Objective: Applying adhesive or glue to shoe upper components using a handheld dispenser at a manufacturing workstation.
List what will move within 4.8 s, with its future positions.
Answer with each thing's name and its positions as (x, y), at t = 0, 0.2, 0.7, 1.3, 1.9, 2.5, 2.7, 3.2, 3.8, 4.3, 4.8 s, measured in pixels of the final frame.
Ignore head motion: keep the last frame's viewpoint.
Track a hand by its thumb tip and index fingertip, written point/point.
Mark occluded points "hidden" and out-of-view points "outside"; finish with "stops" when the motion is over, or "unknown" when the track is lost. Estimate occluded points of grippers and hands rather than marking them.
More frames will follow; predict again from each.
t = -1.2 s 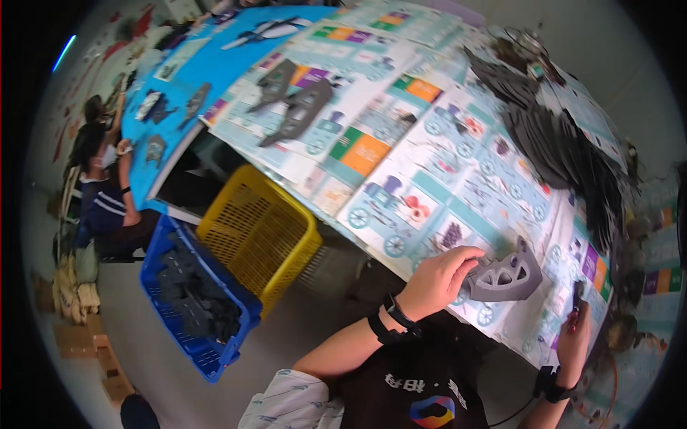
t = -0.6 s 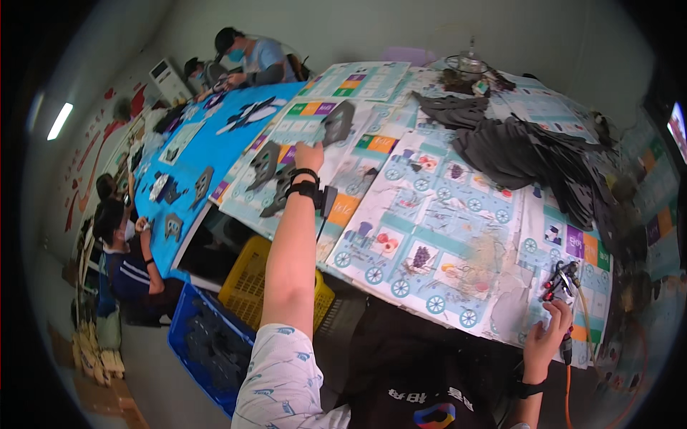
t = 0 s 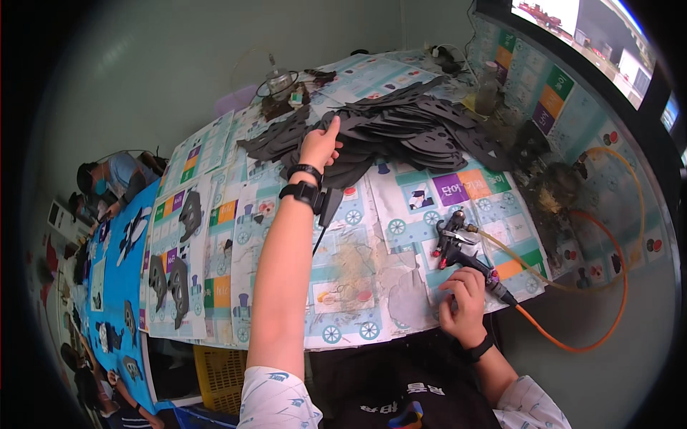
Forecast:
gray shoe upper piece with cutouts: (328, 121) (329, 130) (358, 308) (371, 281) (367, 287) stops
black and red glue spray gun: (456, 245) (456, 245) (456, 245) (460, 244) (431, 286) (397, 316) (399, 317) (397, 317) (416, 303) (422, 290) (427, 275)
left hand: (338, 121)/(337, 140) (318, 126)/(309, 132) (334, 275)/(333, 256) (340, 314)/(335, 303) stops
right hand: (451, 298)/(447, 289) (449, 300)/(447, 290) (374, 319)/(382, 283) (471, 270)/(469, 234) (448, 312)/(420, 284) (402, 336)/(399, 324) (405, 339)/(395, 320) (403, 336)/(398, 325) (418, 324)/(412, 303) (425, 315)/(419, 297) (429, 302)/(422, 287)

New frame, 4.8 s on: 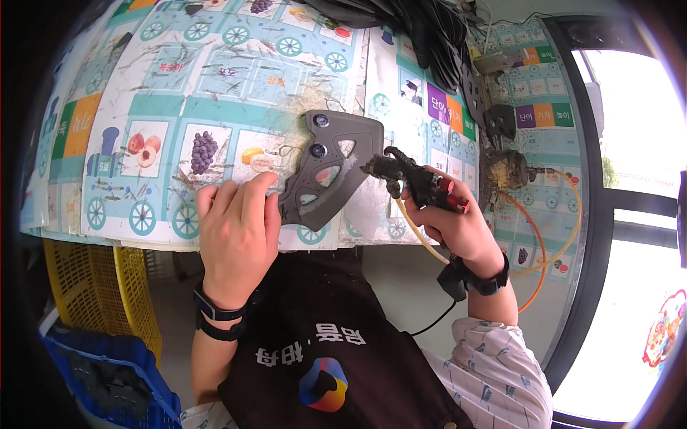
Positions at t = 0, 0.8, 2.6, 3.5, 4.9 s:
gray shoe upper piece with cutouts: (335, 163) (325, 161) (308, 171) (297, 184) hidden
black and red glue spray gun: (416, 181) (415, 163) (386, 195) (382, 212) (430, 161)
right hand: (415, 216)/(404, 193) (407, 198)/(401, 173) (387, 229)/(380, 190) (383, 245)/(377, 220) (411, 213)/(416, 191)

